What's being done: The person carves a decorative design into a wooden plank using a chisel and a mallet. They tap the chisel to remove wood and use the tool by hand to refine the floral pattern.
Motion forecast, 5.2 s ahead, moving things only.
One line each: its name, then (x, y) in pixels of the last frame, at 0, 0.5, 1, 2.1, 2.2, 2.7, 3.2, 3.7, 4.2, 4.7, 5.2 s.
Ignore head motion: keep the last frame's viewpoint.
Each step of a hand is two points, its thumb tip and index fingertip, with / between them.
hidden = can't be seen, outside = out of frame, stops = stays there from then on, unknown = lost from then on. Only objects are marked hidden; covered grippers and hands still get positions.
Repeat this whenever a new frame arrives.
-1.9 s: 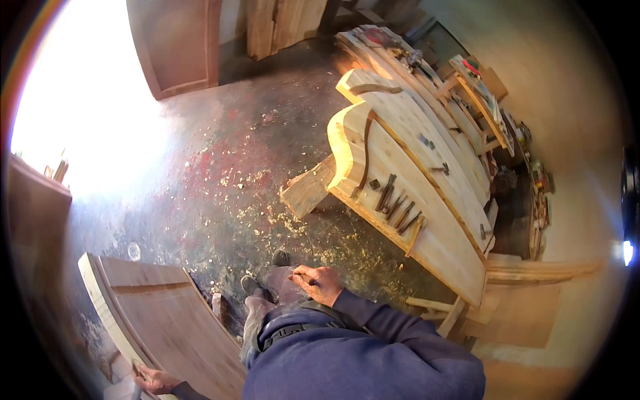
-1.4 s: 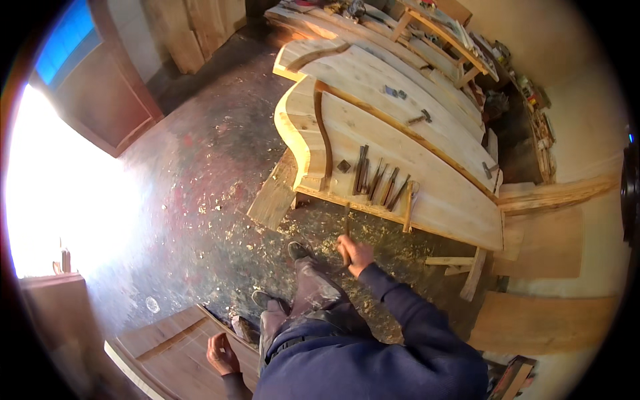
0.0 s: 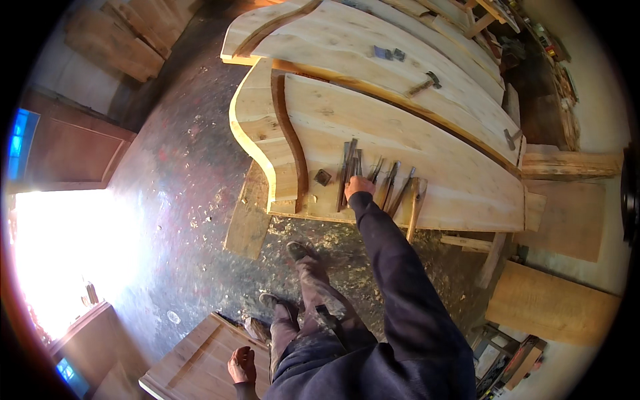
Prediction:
wide-bladed chisel with brown wooden handle: (349, 170) (352, 170) (342, 196) (248, 392) outside outside outside outside outside outside outside
left hand: (251, 352)/(248, 349) (258, 357)/(255, 355) (265, 353)/(260, 350) (249, 377)/(229, 378) (241, 393)/(223, 397) outside outside outside outside outside outside
right hand: (347, 184)/(354, 185) (345, 179)/(357, 178) (351, 197)/(355, 197) (271, 360)/(267, 356) (265, 388)/(265, 384) outside outside outside outside outside outside

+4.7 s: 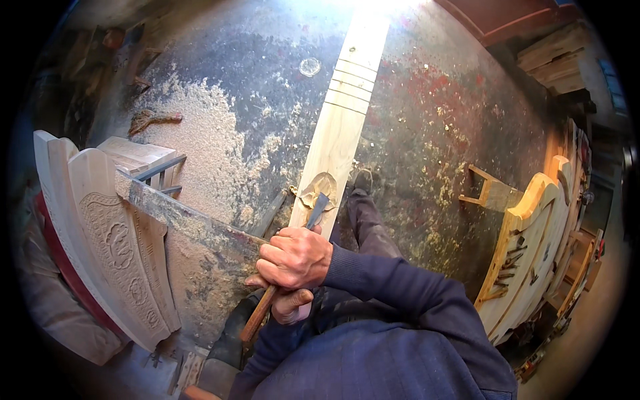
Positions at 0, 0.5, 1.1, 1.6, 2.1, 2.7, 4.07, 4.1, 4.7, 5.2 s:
wide-bladed chisel with brown wooden handle: (285, 266) (286, 264) (290, 262) (291, 268) (291, 265) (291, 263) (348, 266) (348, 266) (348, 263) (349, 258)
left hand: (299, 296)/(288, 248) (302, 293)/(291, 249) (314, 293)/(298, 246) (312, 297)/(295, 248) (313, 295)/(296, 248) (314, 291)/(292, 251) (361, 288)/(332, 226) (362, 287)/(333, 226) (368, 281)/(335, 227) (368, 275)/(336, 224)
right hand: (256, 280)/(277, 268) (255, 274)/(282, 265) (258, 276)/(286, 264) (260, 284)/(287, 270) (261, 279)/(288, 268) (264, 277)/(286, 262) (339, 260)/(343, 239) (340, 259)/(343, 239) (340, 256)/(340, 237) (341, 251)/(342, 231)

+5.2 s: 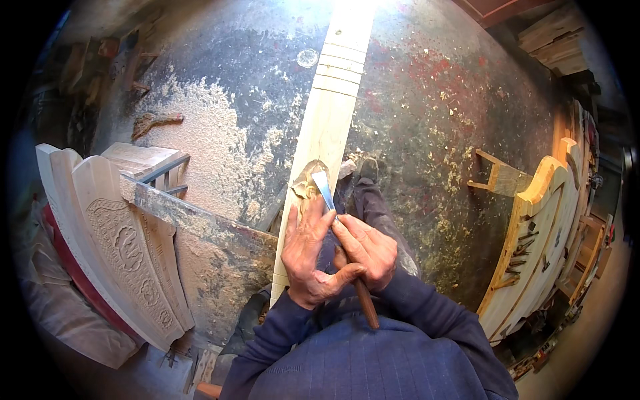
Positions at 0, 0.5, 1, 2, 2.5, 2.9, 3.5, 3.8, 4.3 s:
left hand: (368, 268)/(332, 214) (367, 267)/(332, 217) (369, 274)/(333, 218) (371, 275)/(332, 215) (370, 274)/(331, 214) (372, 280)/(334, 217) (369, 273)/(330, 213) (366, 267)/(328, 211) (361, 254)/(330, 209)

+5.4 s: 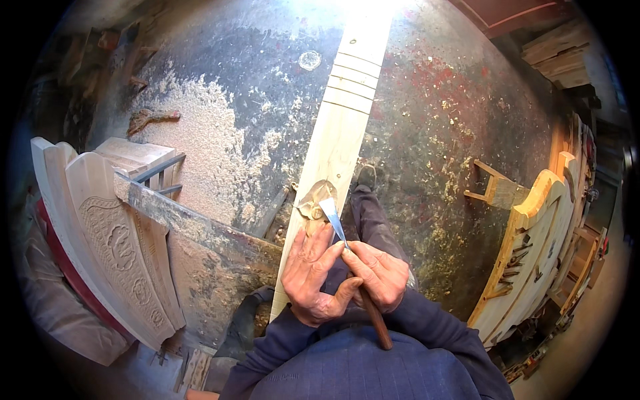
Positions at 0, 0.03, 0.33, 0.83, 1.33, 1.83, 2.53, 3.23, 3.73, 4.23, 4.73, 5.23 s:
wide-bladed chisel with brown wooden handle: (357, 273) (357, 273) (355, 268) (357, 267) (373, 293) (300, 262) (285, 267) (282, 265) stops
left hand: (365, 276)/(339, 240) (365, 276)/(339, 241) (366, 275)/(338, 235) (372, 280)/(340, 234) (339, 335)/(312, 260) (306, 347)/(282, 288) (285, 322)/(268, 255) (291, 309)/(264, 250) (284, 308)/(262, 247) (282, 310)/(264, 253) (273, 313)/(267, 252) (272, 307)/(266, 268)
right hand: (347, 271)/(348, 248) (347, 270)/(348, 248) (347, 263)/(346, 241) (350, 260)/(349, 240) (335, 286)/(358, 267) (257, 304)/(283, 281) (257, 305)/(278, 282) (258, 306)/(275, 277) (263, 292)/(271, 272) (249, 310)/(273, 275) (248, 304)/(271, 276) (263, 288)/(265, 270)

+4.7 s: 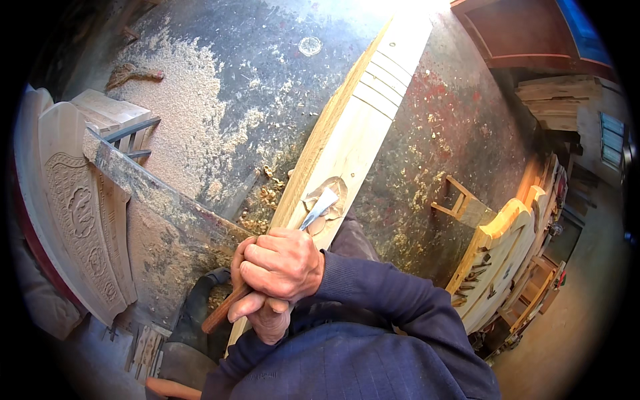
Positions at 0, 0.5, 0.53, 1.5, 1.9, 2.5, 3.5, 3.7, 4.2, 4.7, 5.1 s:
left hand: (268, 314)/(252, 242) (260, 305)/(250, 260) (261, 304)/(251, 261) (248, 302)/(255, 272) (265, 304)/(259, 255) (255, 297)/(240, 280) (267, 301)/(261, 257) (258, 296)/(255, 265) (264, 298)/(257, 262) (271, 297)/(257, 249) (286, 298)/(249, 224)
right hand: (236, 302)/(264, 272) (250, 283)/(255, 264) (251, 283)/(255, 264) (251, 284)/(257, 266) (253, 280)/(255, 261) (248, 288)/(253, 266) (252, 278)/(259, 259) (247, 285)/(257, 265) (246, 285)/(259, 263) (250, 277)/(259, 257) (244, 282)/(266, 260)

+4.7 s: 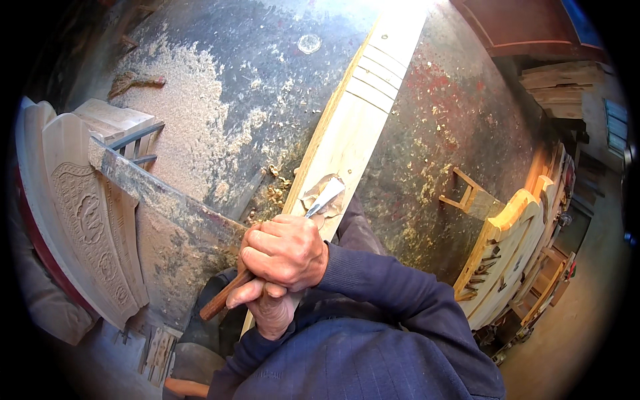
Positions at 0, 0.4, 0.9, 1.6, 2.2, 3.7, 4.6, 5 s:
wide-bladed chisel with brown wooden handle: (273, 247) (275, 247) (345, 275) (435, 259) (483, 263) (289, 264) stops
left hand: (272, 295)/(259, 247) (285, 296)/(251, 223) (292, 347)/(265, 247) (324, 279)/(318, 243) (353, 280)/(347, 273) (295, 313)/(255, 237) (292, 314)/(259, 236) (290, 313)/(271, 251)
right hand: (252, 276)/(260, 256) (245, 281)/(266, 258) (312, 304)/(345, 276) (454, 247)/(414, 269) (497, 242)/(458, 258) (264, 272)/(278, 269) (270, 276)/(277, 268) (272, 272)/(277, 266)

